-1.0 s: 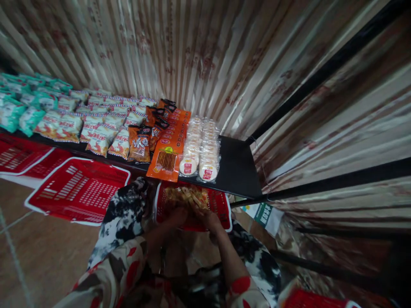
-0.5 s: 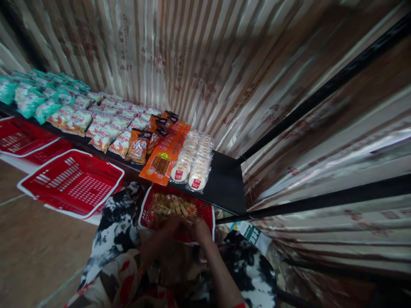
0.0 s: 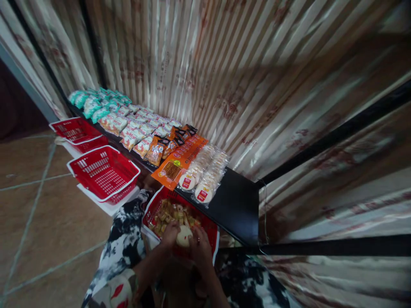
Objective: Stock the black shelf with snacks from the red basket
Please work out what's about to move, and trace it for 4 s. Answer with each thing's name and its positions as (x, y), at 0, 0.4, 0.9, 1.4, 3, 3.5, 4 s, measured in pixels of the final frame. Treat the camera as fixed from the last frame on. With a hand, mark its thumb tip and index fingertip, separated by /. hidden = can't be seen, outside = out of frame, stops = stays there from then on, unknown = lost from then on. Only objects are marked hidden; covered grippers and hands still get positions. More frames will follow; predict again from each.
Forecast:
round white rice cracker pack with red label: (184, 236) (192, 238) (192, 235) (190, 233) (181, 222) stops
left hand: (182, 227)/(183, 224) (188, 228)/(189, 227) (190, 222)/(188, 225) (193, 217)/(188, 224) (176, 223)/(179, 221) unknown
right hand: (191, 236)/(192, 228) (200, 237)/(199, 231) (201, 230)/(201, 223) (201, 227)/(200, 224) (190, 225)/(191, 224) unknown

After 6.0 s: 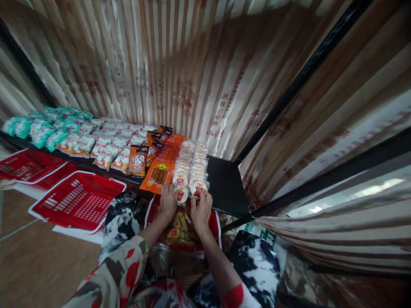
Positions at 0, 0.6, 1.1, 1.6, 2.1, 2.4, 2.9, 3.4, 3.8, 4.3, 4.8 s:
round white rice cracker pack with red label: (181, 194) (181, 193) (180, 189) (182, 183) (182, 177) (183, 176) (183, 175) (183, 175) (183, 176) (180, 178) (180, 177)
left hand: (178, 190)/(175, 185) (177, 190)/(176, 187) (177, 188)/(175, 183) (178, 188)/(179, 178) (186, 186)/(188, 177) (191, 186)/(191, 174) (191, 184)/(191, 171) (194, 188)/(193, 173) (196, 188)/(195, 175) (196, 189)/(200, 177) (198, 190)/(199, 176)
right hand: (195, 196)/(197, 189) (186, 199)/(185, 191) (186, 192)/(185, 185) (196, 190)/(196, 182) (198, 184)/(201, 174) (198, 183)/(204, 173) (196, 183)/(201, 173) (200, 181)/(205, 172) (201, 182)/(204, 172) (206, 179)/(210, 171) (202, 177)/(205, 172)

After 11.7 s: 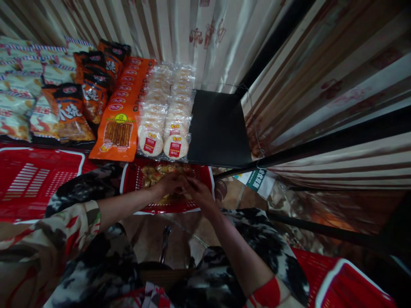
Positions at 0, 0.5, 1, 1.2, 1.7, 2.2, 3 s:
small golden wrapped snack: hidden (177, 182) (183, 186) (184, 191) (196, 186) (216, 153) (213, 109)
left hand: (186, 183)/(186, 186) (183, 177)/(183, 181) (185, 189)/(182, 184) (185, 198)/(182, 190) (186, 200)/(189, 193) (209, 166)/(212, 163) (216, 119)/(218, 116)
right hand: (183, 183)/(180, 178) (182, 185)/(181, 178) (191, 191)/(183, 179) (190, 197)/(181, 184) (202, 188)/(193, 173) (225, 140)/(220, 133) (215, 120)/(214, 113)

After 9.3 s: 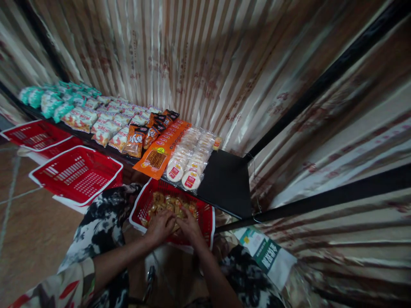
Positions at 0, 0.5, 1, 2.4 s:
small golden wrapped snack: hidden (185, 215) (205, 187) (235, 166)
left hand: (173, 218)/(176, 220) (187, 217)/(191, 210) (209, 187)/(208, 186) (232, 166)/(226, 165)
right hand: (175, 217)/(178, 208) (190, 202)/(189, 211) (215, 185)/(209, 197) (239, 168)/(238, 168)

